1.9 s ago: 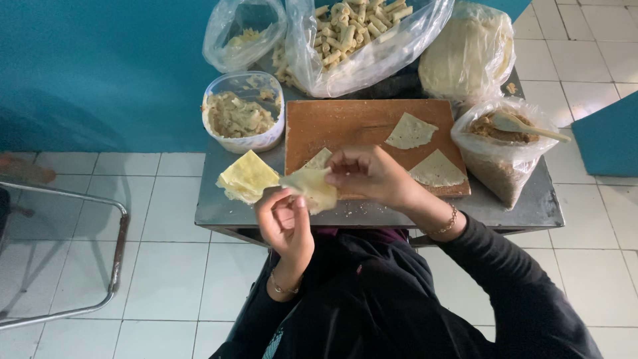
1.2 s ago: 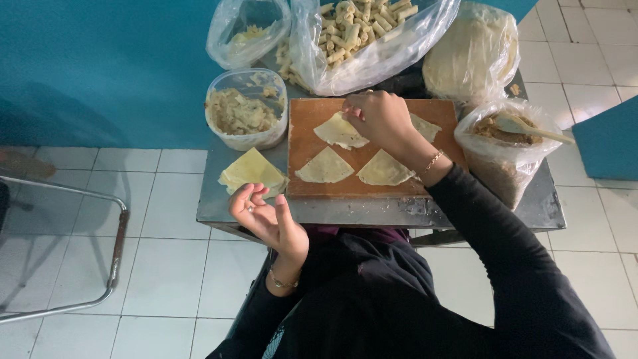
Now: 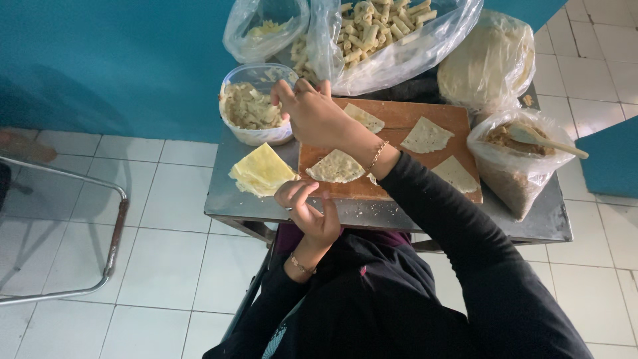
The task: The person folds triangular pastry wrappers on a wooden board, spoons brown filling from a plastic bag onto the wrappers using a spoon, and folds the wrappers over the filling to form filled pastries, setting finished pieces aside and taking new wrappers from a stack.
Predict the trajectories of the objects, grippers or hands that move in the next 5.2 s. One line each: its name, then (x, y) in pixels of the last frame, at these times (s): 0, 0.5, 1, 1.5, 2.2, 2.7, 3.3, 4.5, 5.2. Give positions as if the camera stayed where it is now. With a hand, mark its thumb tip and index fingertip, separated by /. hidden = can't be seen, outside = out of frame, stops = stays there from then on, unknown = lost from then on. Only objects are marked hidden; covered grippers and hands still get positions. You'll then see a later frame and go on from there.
left hand: (324, 193)/(315, 182) (314, 173)/(322, 168) (325, 177)/(330, 174) (318, 175)/(323, 173) (306, 173)/(314, 165) (316, 177)/(322, 166) (375, 203)/(386, 179) (376, 204)/(386, 177) (372, 201)/(378, 185)
right hand: (302, 117)/(278, 100) (360, 148)/(347, 123) (361, 166)/(348, 146) (336, 195)/(341, 164) (332, 202)/(336, 168) (355, 197)/(358, 160) (394, 192)/(391, 160) (396, 194)/(403, 163) (373, 173)/(361, 143)

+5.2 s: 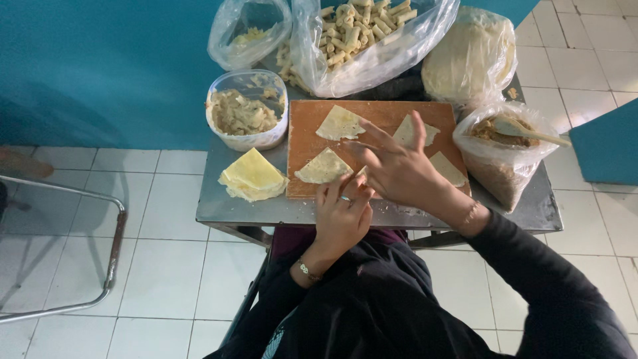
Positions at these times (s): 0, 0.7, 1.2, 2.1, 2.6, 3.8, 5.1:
left hand: (365, 203)/(370, 188) (370, 203)/(372, 186) (370, 202)/(375, 184) (420, 212)/(430, 183) (420, 210)/(434, 181) (421, 212)/(436, 182) (422, 200)/(424, 178)
right hand: (364, 177)/(352, 150) (347, 171)/(330, 151) (375, 157)/(358, 145) (462, 188)/(466, 172) (446, 190)/(445, 159) (446, 190)/(454, 161) (440, 138)/(427, 109)

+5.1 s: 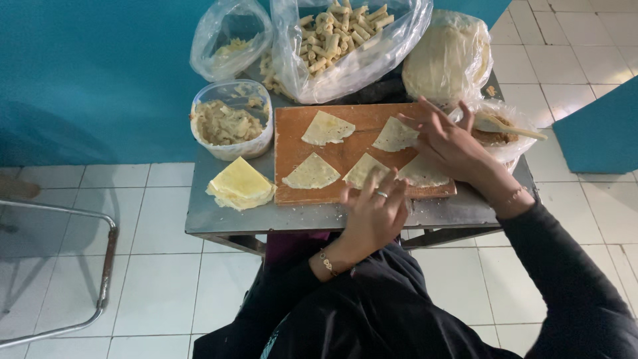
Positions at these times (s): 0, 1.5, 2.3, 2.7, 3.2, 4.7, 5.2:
left hand: (404, 201)/(405, 180) (388, 160)/(383, 158) (392, 161)/(386, 152) (388, 164)/(387, 152) (386, 167)/(386, 148) (332, 176)/(331, 167) (299, 174)/(302, 166)
right hand: (418, 142)/(404, 115) (408, 155)/(402, 139) (398, 158)/(399, 140) (414, 151)/(401, 125) (413, 149)/(399, 125) (350, 137)/(337, 108) (354, 125)/(343, 106)

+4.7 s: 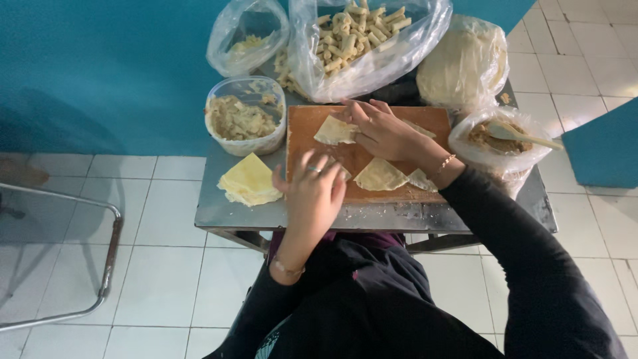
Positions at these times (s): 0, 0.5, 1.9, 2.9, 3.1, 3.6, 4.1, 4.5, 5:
left hand: (339, 178)/(339, 168) (306, 174)/(310, 166) (330, 189)/(329, 180) (328, 185)/(328, 179) (325, 186)/(327, 179) (326, 184)/(327, 178) (325, 184)/(327, 178) (324, 182)/(327, 177) (319, 187)/(325, 181)
right hand: (359, 138)/(347, 109) (363, 127)/(353, 107) (261, 138)/(258, 127) (361, 129)/(353, 116) (356, 140)/(341, 116) (347, 141)/(338, 118) (347, 136)/(338, 116) (355, 144)/(350, 130) (449, 141)/(454, 132)

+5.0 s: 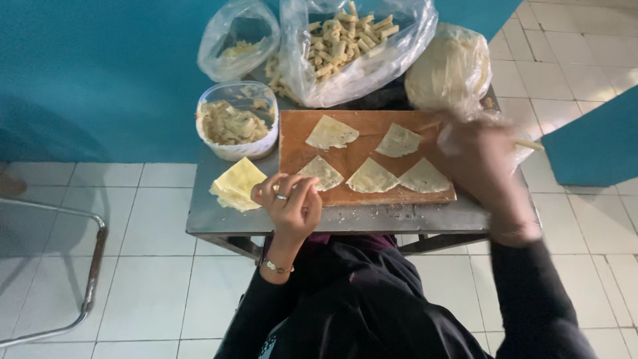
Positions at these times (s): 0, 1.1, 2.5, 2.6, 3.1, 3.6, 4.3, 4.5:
cream plastic spoon: (521, 143) (491, 141) (505, 139) (490, 138) (352, 160) (339, 162) stops
left hand: (309, 188)/(315, 181) (308, 187)/(312, 182) (291, 187)/(295, 184) (284, 186)/(288, 182) (295, 191)/(303, 177) (303, 194)/(312, 176) stops
right hand: (439, 140)/(444, 131) (513, 153)/(511, 157) (541, 141)/(534, 142) (530, 138)/(522, 144) (380, 153)/(380, 150) (358, 160)/(362, 156) (359, 158)/(363, 155) (368, 155)/(370, 153)

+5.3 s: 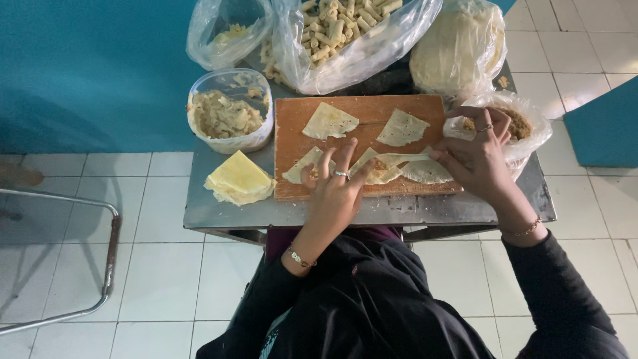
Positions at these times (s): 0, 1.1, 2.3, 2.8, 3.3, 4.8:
cream plastic spoon: (407, 158) (406, 161) (461, 155) (438, 130) (431, 129) (526, 119)
left hand: (361, 182)/(373, 163) (364, 185)/(373, 169) (370, 178)/(366, 176) (367, 180)/(368, 173) stops
right hand: (431, 157)/(437, 150) (428, 162)/(436, 155) (491, 160)/(498, 162) (465, 138)/(475, 137) (461, 143)/(465, 142) (550, 127)/(556, 126)

